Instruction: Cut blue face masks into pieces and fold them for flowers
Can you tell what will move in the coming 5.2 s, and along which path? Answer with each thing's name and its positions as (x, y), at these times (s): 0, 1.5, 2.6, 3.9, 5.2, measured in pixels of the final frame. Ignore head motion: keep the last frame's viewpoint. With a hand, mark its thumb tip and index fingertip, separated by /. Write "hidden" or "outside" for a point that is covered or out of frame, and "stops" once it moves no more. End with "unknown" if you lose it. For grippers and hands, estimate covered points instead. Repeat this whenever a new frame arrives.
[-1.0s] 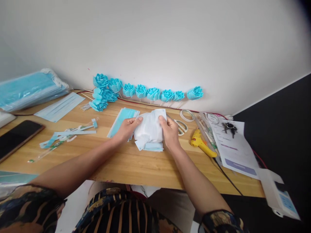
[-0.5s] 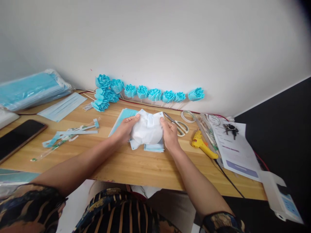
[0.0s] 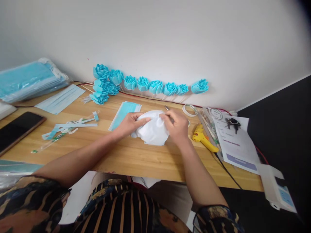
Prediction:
white and pale blue face mask: (153, 127) (155, 112) (152, 110) (141, 108) (152, 127)
left hand: (152, 119)/(146, 124) (143, 109)/(143, 110) unknown
right hand: (161, 114)/(162, 119) (178, 105)/(175, 113) (171, 107)/(170, 111) (152, 118)/(152, 122) (160, 112)/(160, 119)

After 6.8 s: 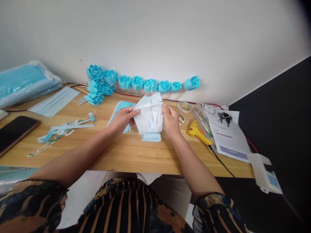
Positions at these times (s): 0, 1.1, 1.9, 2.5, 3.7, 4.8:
white and pale blue face mask: (149, 115) (139, 117) (148, 109) (147, 106) (133, 120) (137, 118)
white-handled scissors: (181, 118) (181, 118) (181, 118) (181, 118) (181, 118) (171, 117)
left hand: (142, 110)/(138, 116) (131, 99)/(129, 107) (134, 101)/(134, 106) (130, 98)/(128, 100) (138, 107)/(137, 104) (143, 115)/(140, 113)
right hand: (164, 104)/(165, 115) (152, 113)/(152, 111) (165, 104)/(168, 115) (168, 102)/(170, 115) (170, 101)/(165, 100) (174, 118)/(173, 116)

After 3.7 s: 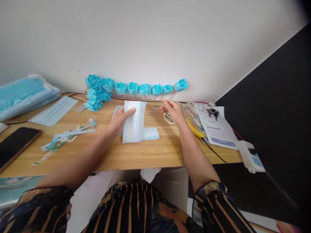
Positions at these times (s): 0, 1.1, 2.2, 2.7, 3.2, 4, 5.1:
white and pale blue face mask: (134, 122) (137, 119) (137, 111) (137, 115) (137, 116) (136, 117) (133, 119)
white-handled scissors: (166, 115) (167, 117) (164, 110) (161, 116) (160, 117) (160, 117) (159, 120)
left hand: (138, 109)/(136, 107) (143, 116)/(139, 115) (144, 107)/(138, 110) (143, 111)/(136, 114) stops
right hand: (165, 102)/(160, 103) (170, 117)/(169, 116) (162, 110)/(153, 111) (155, 121)/(149, 116) (155, 122)/(148, 116) (155, 122)/(151, 121) (154, 124)/(148, 121)

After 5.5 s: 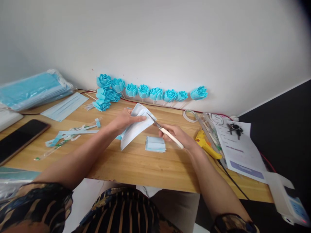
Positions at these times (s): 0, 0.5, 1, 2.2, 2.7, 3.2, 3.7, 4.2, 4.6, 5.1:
white and pale blue face mask: (137, 126) (137, 128) (137, 127) (137, 127) (138, 131) (138, 131) (137, 132) (139, 130) (139, 133) (139, 133)
right hand: (159, 138)/(153, 132) (158, 138)/(152, 131) (157, 135)/(151, 128) (157, 135)/(151, 129) (155, 138)/(156, 135) (155, 136)/(153, 135) (155, 137)/(156, 137) (156, 136)/(153, 132) (155, 138)/(153, 134) (157, 137)/(157, 136)

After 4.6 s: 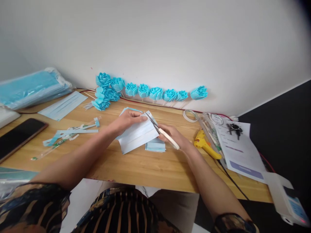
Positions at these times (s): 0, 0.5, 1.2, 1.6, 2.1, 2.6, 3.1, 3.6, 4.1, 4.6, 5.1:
white and pale blue face mask: (138, 133) (138, 133) (138, 134) (137, 134) (137, 132) (137, 134) (136, 134) (137, 134) (152, 119) (146, 111) (159, 128)
white-handled scissors: (162, 131) (162, 132) (161, 131) (161, 132) (162, 131) (161, 132) (160, 131) (160, 131) (178, 122) (196, 115) (178, 124)
left hand: (149, 119)/(145, 124) (148, 118)/(145, 123) (150, 120)/(145, 124) (149, 121)/(145, 124) (149, 117)/(141, 123) (150, 120)/(142, 126) (150, 120)/(141, 125) (149, 122)/(142, 125) (144, 121)/(146, 114) (145, 104)/(138, 105) (163, 115)/(158, 106)
right hand: (155, 138)/(153, 134) (157, 137)/(157, 136) (154, 137)/(159, 137) (154, 137)/(157, 136) (154, 137)/(158, 136) (153, 137)/(157, 136) (155, 138)/(157, 137) (155, 137)/(158, 136) (172, 121)/(170, 125) (197, 108)/(186, 106) (171, 127)/(170, 116)

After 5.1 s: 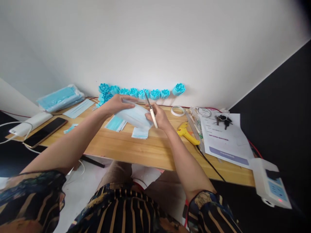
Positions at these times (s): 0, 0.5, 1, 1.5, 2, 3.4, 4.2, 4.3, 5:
white and pale blue face mask: (137, 116) (137, 109) (131, 105) (131, 103) (131, 106) (125, 98) stops
white-handled scissors: (152, 113) (153, 112) (151, 114) (152, 113) (150, 115) (144, 117) stops
left hand: (136, 105)/(136, 101) (142, 114)/(143, 110) (134, 106)/(138, 104) (136, 109)/(138, 105) (135, 109)/(138, 108) (131, 104)/(134, 99) stops
right hand: (145, 114)/(146, 107) (143, 112)/(147, 107) (142, 116)/(145, 109) (143, 115)/(147, 108) (142, 116)/(145, 110) (135, 115)/(137, 114) (136, 116)/(137, 116) stops

